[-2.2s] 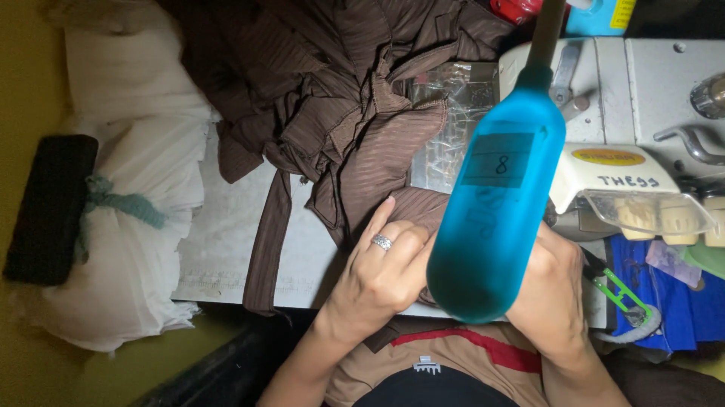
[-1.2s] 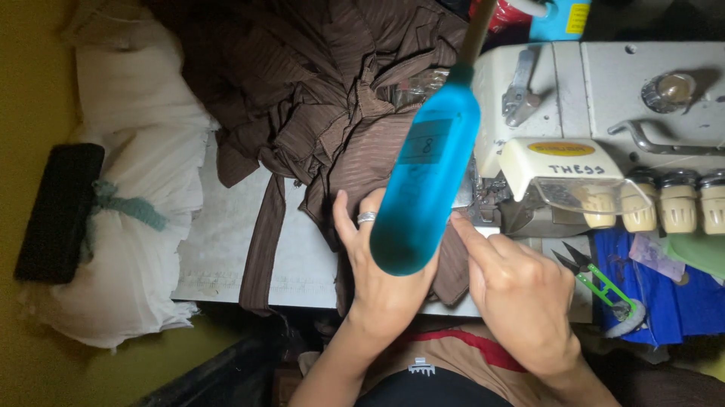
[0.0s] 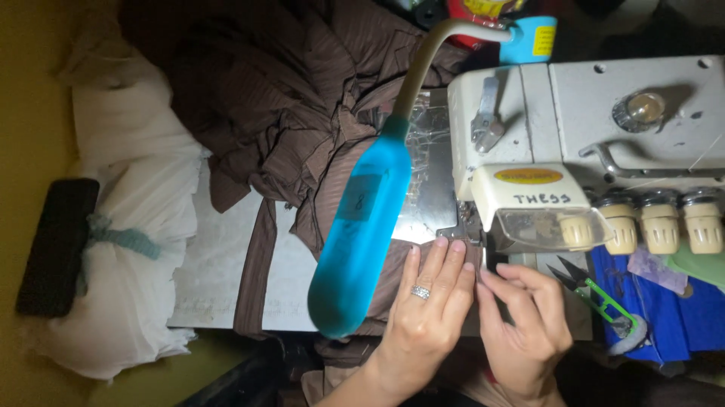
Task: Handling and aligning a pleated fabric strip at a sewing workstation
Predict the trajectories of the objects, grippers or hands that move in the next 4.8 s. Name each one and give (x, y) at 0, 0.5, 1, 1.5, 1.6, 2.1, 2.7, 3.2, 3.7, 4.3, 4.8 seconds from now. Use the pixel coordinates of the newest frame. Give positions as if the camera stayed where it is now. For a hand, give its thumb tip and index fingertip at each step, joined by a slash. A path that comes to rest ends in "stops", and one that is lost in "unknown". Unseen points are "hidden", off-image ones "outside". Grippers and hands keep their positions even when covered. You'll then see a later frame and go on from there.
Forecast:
brown pleated garment with strap: (383, 258) (385, 267) (409, 248) (411, 254) (413, 252) (421, 264) (418, 263) (413, 263) (409, 268) (425, 283) (425, 280)
left hand: (466, 284)/(471, 266) (473, 277)/(487, 249) (446, 334)/(483, 303) (442, 322)/(468, 312) (451, 326)/(468, 319) (472, 350)/(480, 348) (475, 339)/(479, 333) (396, 342)/(405, 322) (374, 300)/(382, 298) (473, 383)/(484, 367) (477, 394)/(492, 366)
right hand: (483, 272)/(485, 271) (470, 303)/(470, 305) (485, 324)/(467, 304) (462, 344)/(460, 310) (461, 349)/(464, 319) (458, 356)/(461, 328) (475, 360)/(462, 325) (480, 335)/(480, 352) (478, 335)/(469, 335) (478, 339)/(470, 339) (479, 344)/(466, 337)

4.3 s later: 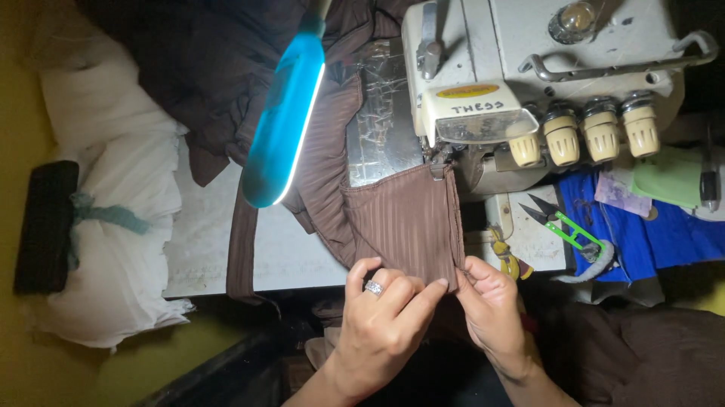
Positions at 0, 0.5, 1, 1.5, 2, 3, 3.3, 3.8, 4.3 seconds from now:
brown pleated garment with strap: (391, 220) (391, 218) (393, 214) (389, 207) (372, 167) (410, 197) (365, 177) (371, 163) (391, 173)
left hand: (431, 294)/(442, 282) (436, 305)/(451, 282) (437, 300)/(450, 279) (426, 291)/(433, 263) (414, 225)/(424, 201) (408, 206)/(398, 174) (428, 237)/(427, 194) (434, 230)/(441, 183) (427, 240)/(440, 228)
right hand: (449, 271)/(442, 273) (449, 275)/(438, 271) (459, 277)/(436, 269) (441, 271)/(434, 286) (438, 200)/(443, 238) (475, 330)/(500, 302) (445, 256)/(452, 243) (461, 274)/(481, 275) (481, 317)/(513, 319)

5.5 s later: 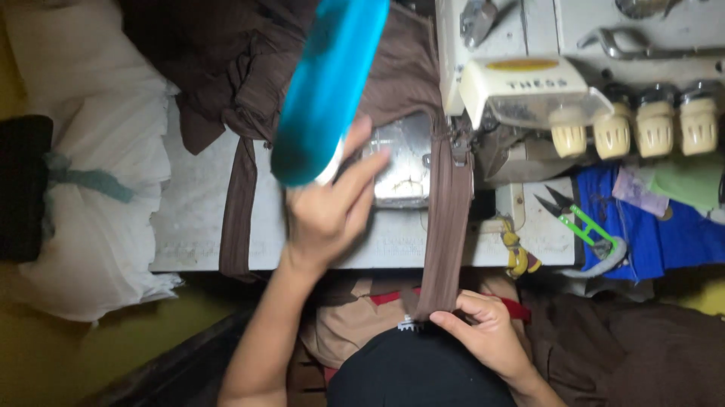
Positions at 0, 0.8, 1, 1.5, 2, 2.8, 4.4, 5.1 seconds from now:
brown pleated garment with strap: (402, 90) (392, 82) (401, 94) (398, 56) (393, 58) (395, 45) (311, 115) (311, 115)
left hand: (370, 166)/(386, 151) (456, 252)/(456, 218) (452, 231)/(451, 177) (446, 148)/(430, 84) (425, 180)/(437, 155) (453, 201)/(450, 150) (229, 58)/(205, 91) (441, 330)/(460, 311)
right hand: (434, 314)/(429, 311) (437, 367)/(449, 369) (441, 337)/(447, 341) (446, 256)/(457, 270) (449, 256)/(460, 265) (465, 225)/(468, 208) (521, 278)/(516, 274) (610, 389)/(612, 391)

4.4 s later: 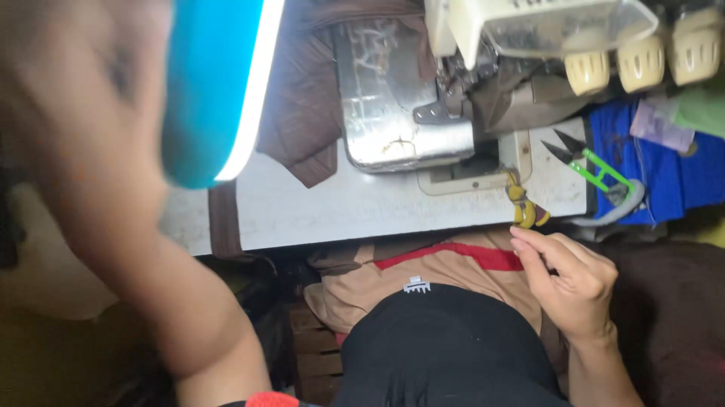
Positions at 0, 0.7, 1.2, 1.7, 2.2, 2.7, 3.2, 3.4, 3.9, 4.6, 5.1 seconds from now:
brown pleated garment with strap: hidden (602, 330) (590, 336) (497, 345) (535, 286) (551, 275) (418, 243) (424, 227) (435, 227) (430, 227) (432, 237)
left hand: (144, 7)/(123, 53) (442, 291)/(460, 271) (527, 333)/(549, 306) (396, 341)/(421, 315) (345, 283)/(374, 271) (408, 300)/(417, 272) (394, 244)/(399, 236) (393, 212)/(373, 220) (428, 174)/(418, 159) (426, 238)/(406, 163) (416, 156)/(414, 145)
right hand: (521, 235)/(515, 232) (615, 333)/(617, 334) (612, 349)/(608, 347) (592, 384)/(580, 366) outside outside (449, 236)/(468, 183) (457, 206)/(468, 167) (456, 190)/(489, 176) (449, 223)/(494, 158) (437, 202)/(467, 187)

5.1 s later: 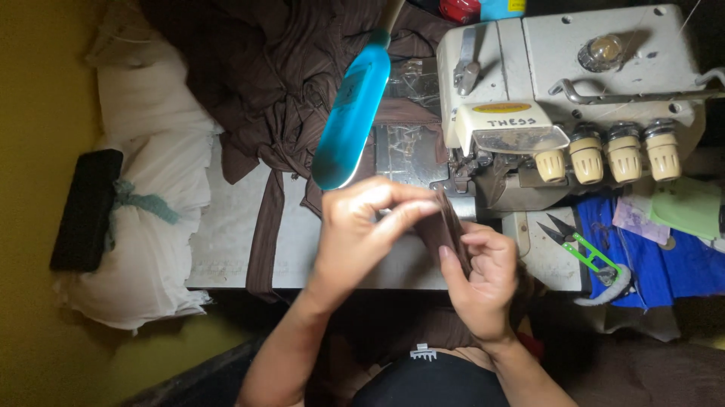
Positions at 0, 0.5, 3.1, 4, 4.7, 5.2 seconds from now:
brown pleated garment with strap: (439, 271) (415, 246) (447, 264) (445, 256) (459, 303) (457, 275)
left hand: (431, 204)/(430, 198) (361, 117)/(361, 115) (441, 164)/(425, 129) (375, 75)/(370, 52) (436, 309)/(440, 321) (431, 295)/(440, 270)
right hand: (446, 251)/(469, 240) (418, 272)/(424, 261) (450, 333)/(447, 336) (439, 274)/(444, 269) (472, 316)/(478, 325) (475, 303)/(489, 275)

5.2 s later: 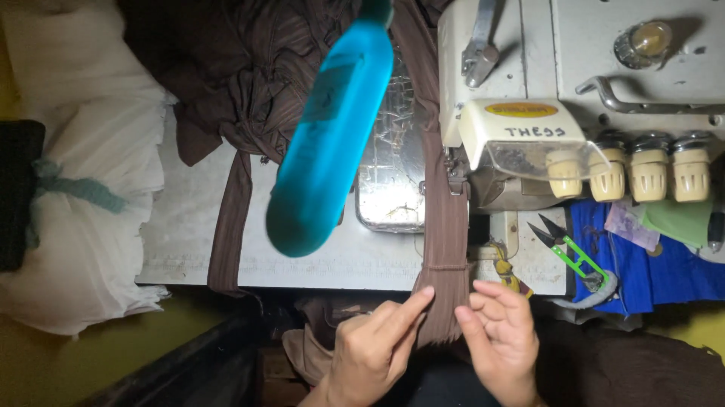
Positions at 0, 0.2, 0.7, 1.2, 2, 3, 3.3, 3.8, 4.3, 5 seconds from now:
brown pleated garment with strap: (444, 288) (447, 262) (442, 241) (371, 269) (358, 255) (358, 245) (356, 212) (272, 190) (297, 201) (315, 226)
left hand: (416, 314)/(428, 290) (414, 283)/(431, 254) (421, 257)/(419, 203) (225, 230)/(172, 194) (441, 301)/(442, 303) (426, 291)/(440, 275) (433, 256)/(444, 248) (398, 185)/(429, 155) (367, 152)/(372, 144) (393, 273)/(396, 273)
right hand: (460, 315)/(477, 285) (465, 276)/(479, 250) (463, 248)/(485, 220) (451, 263)/(474, 238) (452, 293)/(452, 268) (471, 268)/(458, 283) (473, 231)/(469, 261) (472, 216)/(470, 247) (424, 256)/(414, 226) (460, 294)/(424, 275)

